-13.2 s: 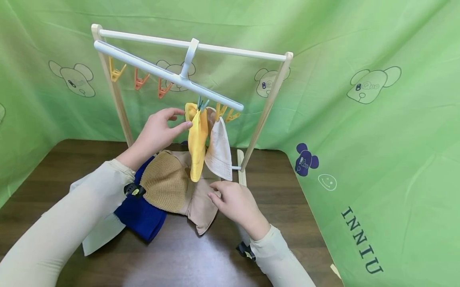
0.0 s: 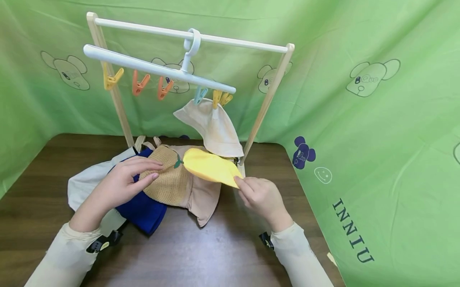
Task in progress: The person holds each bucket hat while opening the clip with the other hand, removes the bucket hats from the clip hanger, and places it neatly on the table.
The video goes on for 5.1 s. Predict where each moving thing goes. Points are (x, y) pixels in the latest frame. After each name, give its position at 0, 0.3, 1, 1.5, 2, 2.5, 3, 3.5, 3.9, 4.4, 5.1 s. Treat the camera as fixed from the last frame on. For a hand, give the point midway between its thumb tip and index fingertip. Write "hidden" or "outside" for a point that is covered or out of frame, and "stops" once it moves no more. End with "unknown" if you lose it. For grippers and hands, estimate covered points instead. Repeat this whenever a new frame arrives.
yellow bucket hat with green sprout: (211, 167) (201, 174) (197, 176) (197, 177) (197, 179) (198, 181) (200, 183) stops
right hand: (251, 182) (240, 191) (235, 195) (237, 201) (234, 210) (231, 216) (233, 217) (237, 193) (254, 170) (259, 162) (257, 158)

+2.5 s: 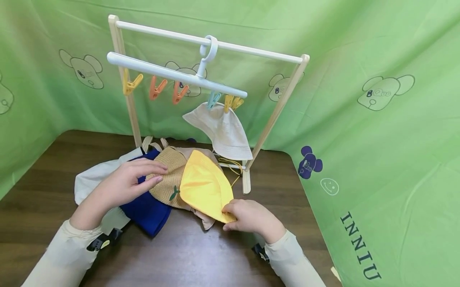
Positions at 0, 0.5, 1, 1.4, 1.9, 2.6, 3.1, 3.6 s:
left hand: (176, 177) (176, 179) (178, 180) (179, 181) (179, 182) (181, 183) (184, 185) (198, 171)
right hand: (237, 224) (239, 224) (244, 200) (262, 178) (267, 170) (265, 165) (260, 161) (255, 165)

